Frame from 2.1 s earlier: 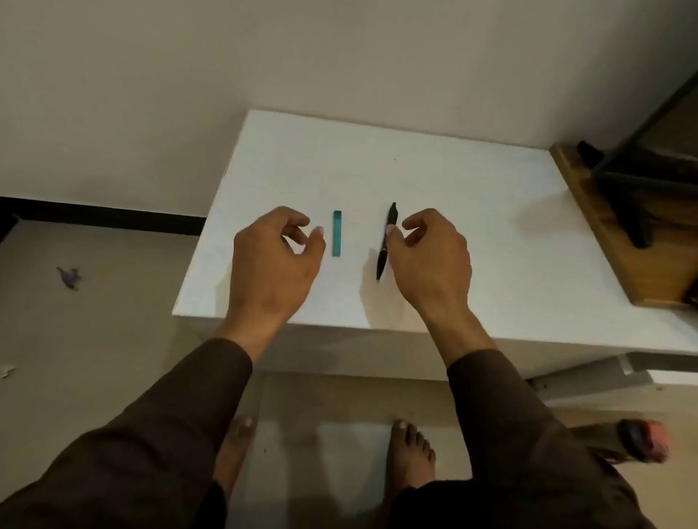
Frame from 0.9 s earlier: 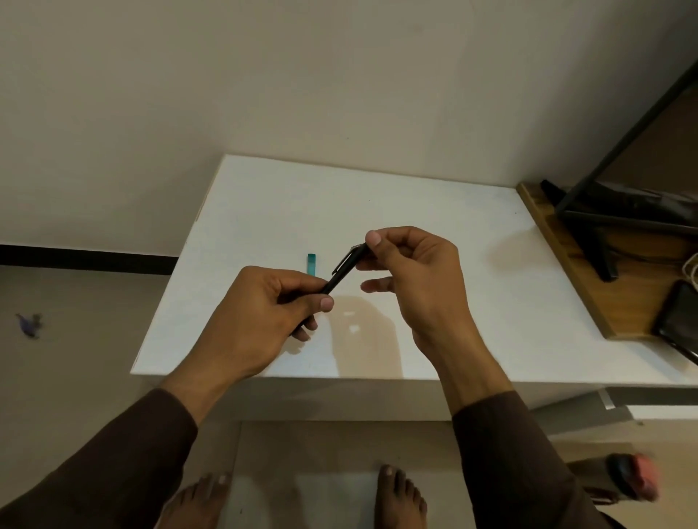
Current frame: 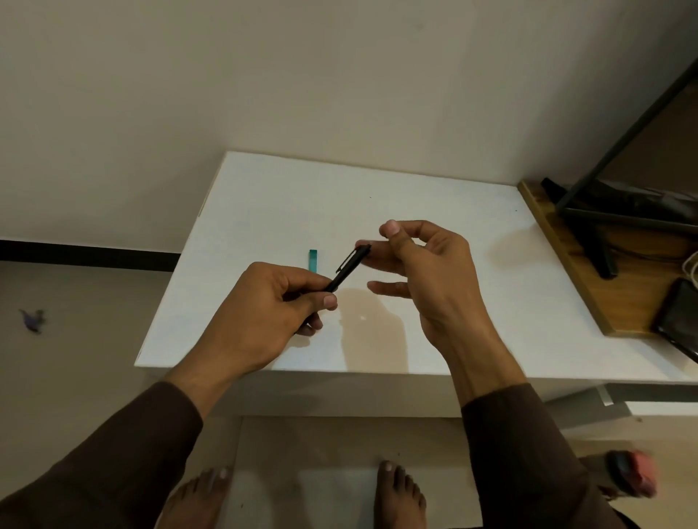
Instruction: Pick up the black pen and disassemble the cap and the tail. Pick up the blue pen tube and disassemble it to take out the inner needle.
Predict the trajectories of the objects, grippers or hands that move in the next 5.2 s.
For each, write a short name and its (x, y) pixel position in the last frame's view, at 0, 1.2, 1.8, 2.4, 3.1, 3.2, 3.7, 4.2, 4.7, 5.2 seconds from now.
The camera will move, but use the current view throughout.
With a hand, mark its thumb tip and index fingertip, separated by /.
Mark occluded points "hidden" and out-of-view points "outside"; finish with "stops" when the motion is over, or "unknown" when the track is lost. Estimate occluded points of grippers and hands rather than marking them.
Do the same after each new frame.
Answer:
black pen body: (333, 286) (331, 289) (333, 290) (318, 287) (328, 298) (327, 296) (357, 299) (356, 298) (340, 306) (340, 306)
teal lead tube: (313, 263) (313, 263) (313, 263) (313, 263) (313, 263) (313, 263) (313, 263) (308, 263) (340, 254) (328, 283)
small teal tube cap: (313, 253) (313, 253) (313, 253) (313, 253) (313, 253) (313, 253) (313, 253) (313, 244) (342, 219) (314, 255)
left hand: (329, 293)/(342, 288) (330, 296)/(340, 289) (329, 295)/(338, 284) (320, 289)/(322, 282) (337, 293)/(338, 290) (338, 288)/(339, 289) (308, 279)/(294, 291) (314, 272)/(298, 286) (328, 246)/(310, 250) (306, 246)/(315, 247)
right hand: (393, 225)/(382, 233) (392, 235)/(385, 247) (385, 243)/(383, 250) (407, 305)/(405, 310) (334, 271)/(339, 285) (329, 276)/(334, 290) (358, 282)/(364, 297) (360, 252)/(363, 269) (342, 237)/(334, 237) (320, 263)/(311, 270)

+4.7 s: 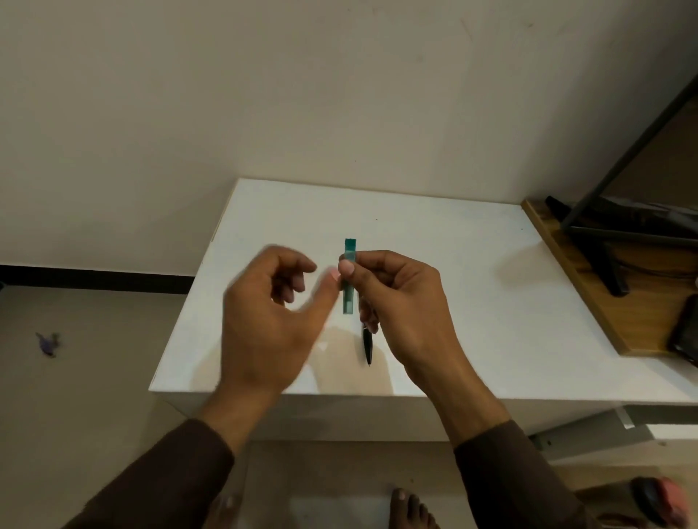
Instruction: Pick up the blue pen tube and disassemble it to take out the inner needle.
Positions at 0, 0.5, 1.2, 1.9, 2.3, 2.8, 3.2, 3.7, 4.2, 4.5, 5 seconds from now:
teal lead tube: (349, 279) (336, 309) (346, 291) (352, 287) (357, 283) (352, 282) (347, 278) (347, 278) (349, 274) (355, 286) (357, 272)
small teal tube cap: (350, 244) (323, 279) (296, 321) hidden hidden hidden hidden (286, 320) stops
thin needle-like pencil lead: hidden hidden hidden hidden (324, 280) (324, 275) (322, 268) (319, 264) (311, 260) (321, 270) (322, 269)
left hand: (337, 271)/(320, 274) (316, 271)/(324, 272) (295, 306)/(290, 302) (321, 300)/(335, 296) (312, 287)/(325, 287) (306, 275)/(315, 279) (301, 267)/(307, 274) (293, 262)/(299, 271) (284, 257)/(291, 267) (294, 267)/(305, 274) (294, 264)/(306, 271)
right hand: (350, 261)/(342, 261) (329, 287)/(320, 294) (352, 286)/(339, 278) (343, 284)/(342, 279) (351, 279)/(351, 275) (352, 281)/(347, 268) (357, 281)/(348, 266) (356, 281)/(350, 270) (360, 277)/(362, 262) (363, 280)/(355, 274) (358, 277)/(347, 264)

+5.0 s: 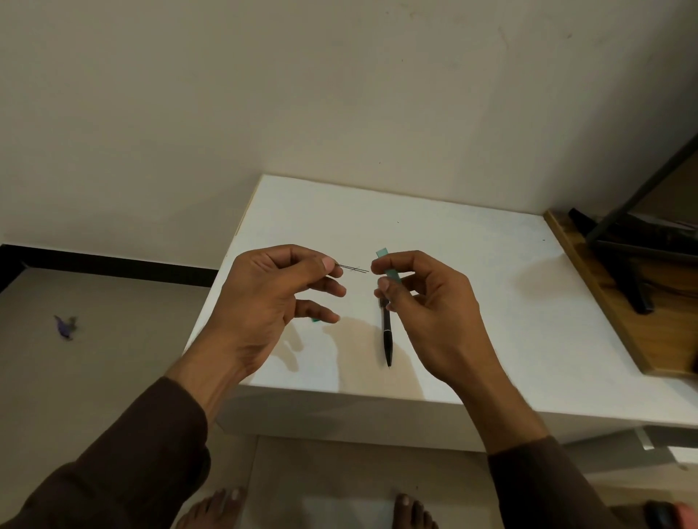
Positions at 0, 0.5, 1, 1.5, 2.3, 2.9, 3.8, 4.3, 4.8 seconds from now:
teal lead tube: (390, 274) (378, 277) (368, 285) (368, 285) (371, 274) (369, 284) (358, 282) (349, 276) (355, 271)
small teal tube cap: (315, 320) (315, 320) (315, 320) (315, 320) (315, 320) (330, 300) (351, 271) (325, 249) (334, 252)
thin needle-like pencil lead: (351, 268) (353, 273) (329, 252) (341, 266) hidden hidden hidden hidden (383, 257)
left hand: (324, 262)/(336, 269) (333, 267)/(346, 276) (306, 247)/(312, 255) (315, 257)/(322, 266) (312, 294)/(312, 300) (325, 275)/(325, 272) (340, 271)/(346, 266) (317, 249)/(320, 242) (321, 252)/(325, 245)
right hand: (385, 278)/(375, 265) (365, 283)/(362, 276) (363, 293)/(355, 289) (363, 296)/(354, 293) (371, 288)/(365, 286) (366, 296)/(360, 294) (354, 295)/(348, 293) (373, 278)/(368, 273) (377, 276)/(374, 272)

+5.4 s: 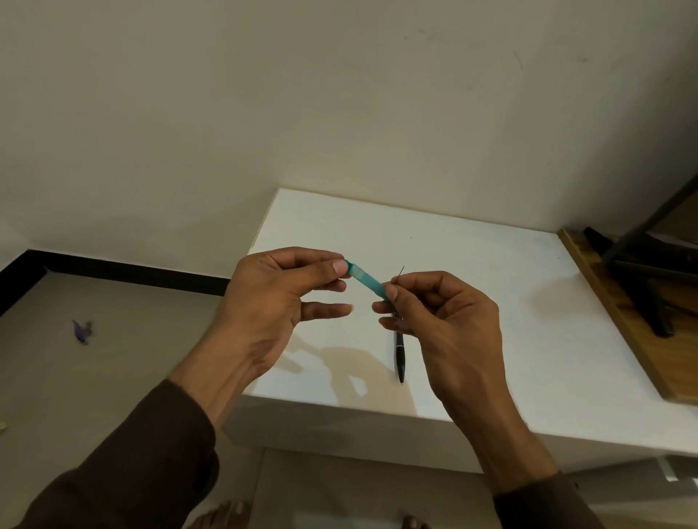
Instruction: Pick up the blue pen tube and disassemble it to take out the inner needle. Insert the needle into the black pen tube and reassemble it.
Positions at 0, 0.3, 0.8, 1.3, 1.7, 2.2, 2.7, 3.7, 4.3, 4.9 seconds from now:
black pen body: (399, 349) (399, 349) (399, 349) (399, 349) (399, 349) (399, 349) (399, 349) (424, 339) (449, 290) (410, 297)
teal lead tube: (371, 284) (370, 284) (368, 286) (371, 293) (335, 326) (373, 334) stops
small teal tube cap: (348, 267) (347, 267) (346, 270) (345, 266) (322, 301) hidden hidden (327, 305) hidden hidden
thin needle-like pencil lead: (400, 272) (403, 271) (397, 274) (405, 270) (422, 278) (397, 293) (387, 302) (468, 303) (475, 276) (435, 259)
left hand: (340, 271)/(342, 266) (339, 270)/(342, 264) (340, 272)/(342, 267) (340, 274)/(341, 265) (318, 296)/(321, 297) (385, 292)/(384, 290) (378, 303)/(387, 301) (418, 323)/(391, 327) (405, 287)/(406, 283) (378, 301)/(384, 287)
right hand: (396, 289)/(392, 283) (396, 289)/(391, 285) (393, 292)/(390, 286) (400, 287)/(397, 283) (418, 293)/(416, 290) (394, 300)/(392, 304) (382, 306)/(383, 315) (488, 286)/(482, 295) (505, 269)/(498, 267) (473, 253)/(471, 243)

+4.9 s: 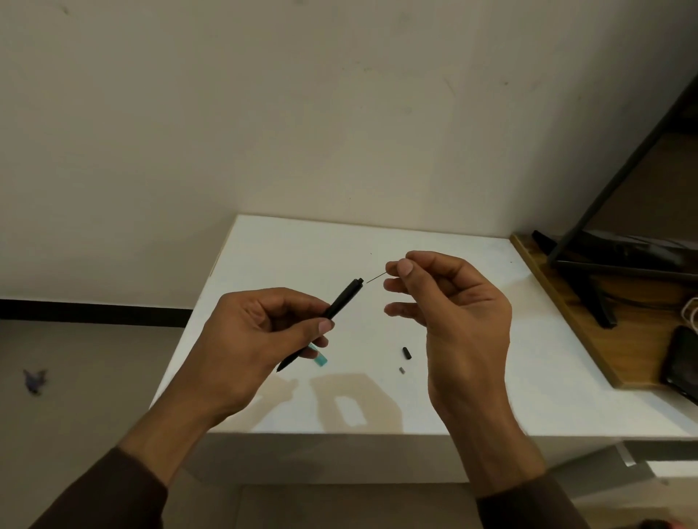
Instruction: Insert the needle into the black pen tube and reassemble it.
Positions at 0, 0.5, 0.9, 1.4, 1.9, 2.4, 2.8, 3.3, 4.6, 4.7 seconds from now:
black pen body: (322, 323) (325, 323) (325, 323) (330, 324) (327, 325) (318, 331) (318, 332) (312, 329) (323, 339) (323, 338)
tiny grey eraser plug: (401, 370) (401, 370) (401, 370) (401, 370) (401, 370) (401, 370) (401, 370) hidden (370, 292) (370, 292)
left hand: (323, 324)/(330, 308) (325, 326)/(331, 313) (325, 327)/(331, 314) (329, 328)/(334, 317) (329, 328)/(336, 316) (326, 327)/(332, 314) (325, 327)/(329, 317) (316, 324)/(320, 309) (330, 335)/(338, 320) (329, 335)/(337, 320)
right hand: (410, 269)/(407, 259) (408, 269)/(406, 261) (410, 269)/(409, 260) (398, 274)/(398, 268) (382, 280)/(381, 274) (374, 290)/(367, 278) (427, 281)/(422, 277) (401, 363)/(399, 366) (380, 285)/(369, 289) (381, 286)/(370, 290)

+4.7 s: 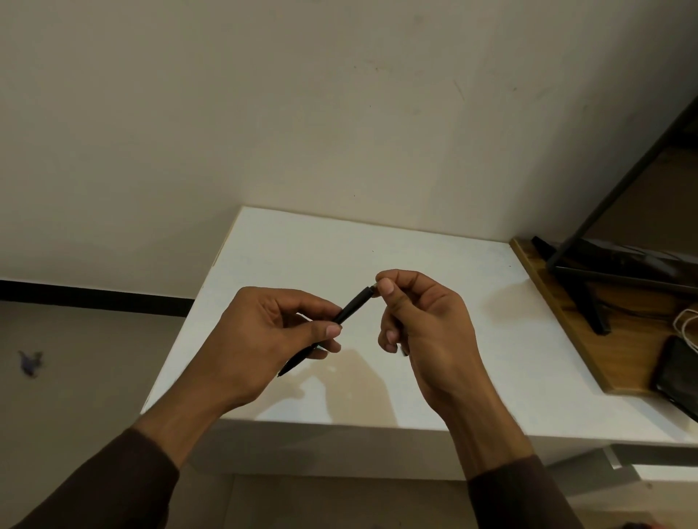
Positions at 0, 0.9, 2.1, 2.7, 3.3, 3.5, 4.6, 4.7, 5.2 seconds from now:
black pen body: (328, 328) (338, 323) (324, 331) (320, 312) (321, 316) (321, 316) (329, 319) (329, 315) (388, 302)
small black pen cap: hidden hidden hidden (378, 267) (364, 277) (363, 280) (368, 281) (368, 276) (422, 250)
tiny grey eraser plug: (374, 287) hidden (362, 286) (353, 274) hidden hidden hidden hidden hidden
left hand: (333, 327)/(341, 312) (333, 324)/(347, 308) (325, 328)/(329, 317) (317, 316)/(324, 304) (317, 317)/(326, 304) (316, 316)/(327, 304) (321, 320)/(331, 310) (319, 316)/(330, 306) (305, 288)/(317, 312)
right hand: (385, 281)/(374, 285) (376, 299)/(367, 294) (398, 343)/(402, 347) (395, 262)/(388, 258) (379, 272)/(374, 268) (375, 276)/(368, 271) (367, 279)/(348, 288) (374, 274)/(346, 285) (408, 255)/(387, 275)

